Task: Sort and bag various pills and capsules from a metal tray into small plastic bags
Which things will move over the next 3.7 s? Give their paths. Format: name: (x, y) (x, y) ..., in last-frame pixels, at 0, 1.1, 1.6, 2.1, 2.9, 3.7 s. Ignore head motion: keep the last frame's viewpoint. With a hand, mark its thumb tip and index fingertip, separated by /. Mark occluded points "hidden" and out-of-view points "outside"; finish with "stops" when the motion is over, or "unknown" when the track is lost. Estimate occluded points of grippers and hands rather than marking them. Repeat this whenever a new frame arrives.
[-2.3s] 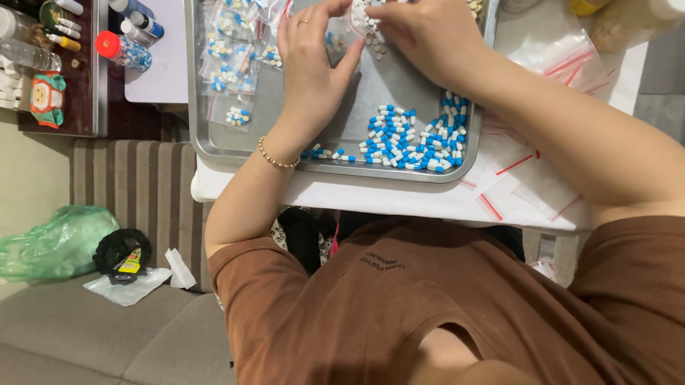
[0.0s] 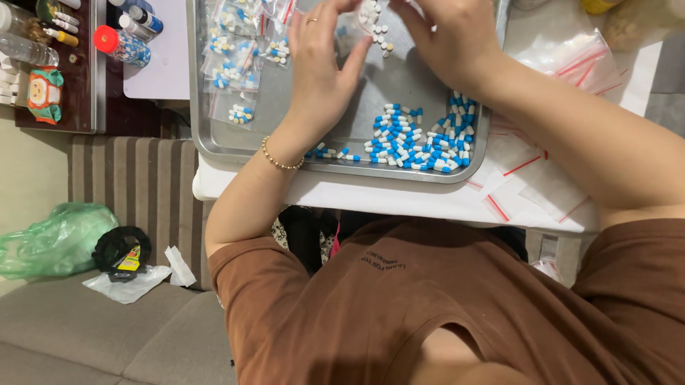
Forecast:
left hand: (367, 37)/(357, 11) (383, 41)/(368, 8) (337, 17)/outside (328, 14)/outside (336, 8)/outside (358, 22)/(360, 9)

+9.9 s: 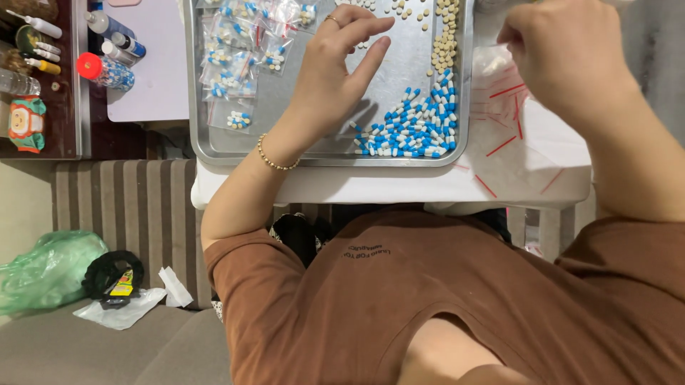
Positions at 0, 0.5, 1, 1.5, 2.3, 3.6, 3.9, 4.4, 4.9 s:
small clear zip bag with red seal: hidden hidden outside (375, 20) (386, 33) (395, 25) (349, 18) (360, 26) (366, 41)
left hand: (383, 41)/(393, 24) (394, 0)/outside (367, 9)/(369, 11) (381, 23)/(379, 28) (385, 30)/(375, 34) (396, 34)/(390, 6) (365, 31)/(355, 0) (376, 45)/(368, 7) (391, 58)/(377, 11)
right hand: (518, 36)/(506, 41) outside (376, 16)/(373, 3) (376, 27)/(376, 23) (387, 25)/(397, 34) (392, 15)/(401, 11) (424, 82)/(407, 81) (412, 89)/(400, 91) (390, 23)/(388, 24)

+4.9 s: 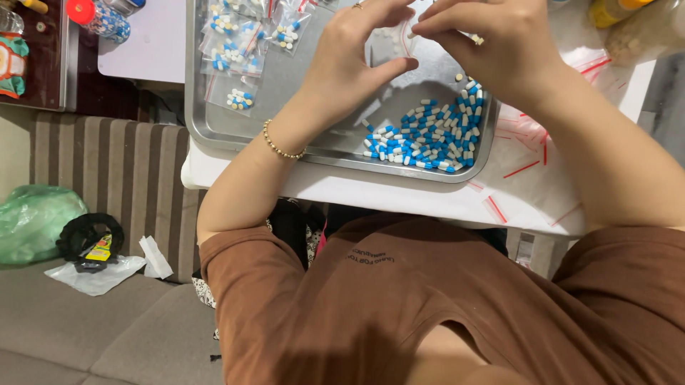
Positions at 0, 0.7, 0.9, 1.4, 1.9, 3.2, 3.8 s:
small clear zip bag with red seal: (392, 41) (378, 35) (378, 38) (385, 39) (377, 12) (380, 29) (377, 29)
left hand: (417, 64)/(410, 9) (398, 42)/outside (401, 43)/outside (411, 54)/outside (396, 20)/outside (406, 44)/(390, 9) (402, 41)/(384, 11)
right hand: (423, 25)/(420, 27) (433, 108)/(416, 108) (432, 104)/(417, 107) (436, 23)/(436, 30) (428, 34)/(419, 12) (428, 37)/(430, 40) (422, 113)/(417, 113)

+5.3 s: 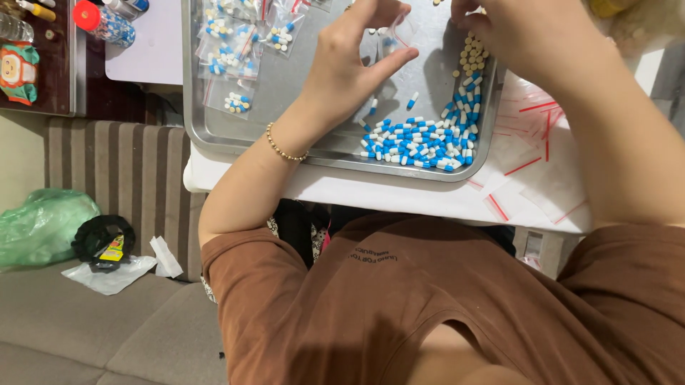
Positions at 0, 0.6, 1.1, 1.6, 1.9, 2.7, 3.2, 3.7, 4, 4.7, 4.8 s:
small clear zip bag with red seal: (392, 40) (391, 38) (391, 36) (392, 41) (398, 48) (393, 44) (398, 45) (402, 36) (403, 32) (393, 38) (385, 35)
left hand: (416, 52)/(400, 4) (414, 53)/(403, 11) (411, 55)/(403, 6) (415, 61)/outside (421, 67)/outside (416, 61)/outside (422, 63)/outside (417, 49)/outside (416, 45)/outside (416, 50)/outside (412, 44)/outside

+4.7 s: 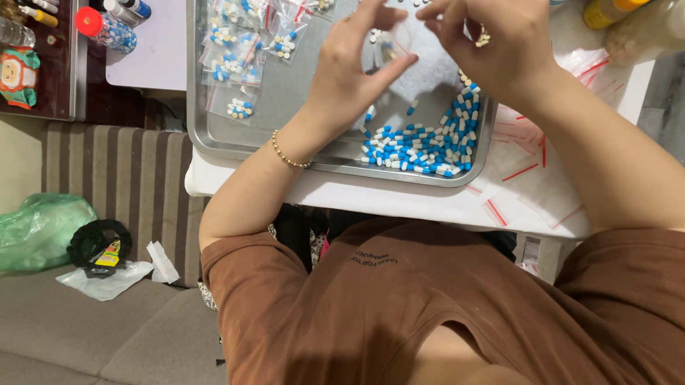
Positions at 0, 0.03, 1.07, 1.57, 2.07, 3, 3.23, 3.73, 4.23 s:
small clear zip bag with red seal: (393, 46) (386, 43) (375, 31) (397, 39) (373, 26) (362, 16) (349, 19) (365, 26) (354, 16)
left hand: (416, 58)/outside (412, 52)/(393, 3) (396, 32)/(373, 4) (416, 52)/(398, 1) (391, 27)/(364, 4) (381, 25)/(355, 12) (370, 15)/(345, 6) (389, 32)/(368, 11) (375, 13)/(348, 3)

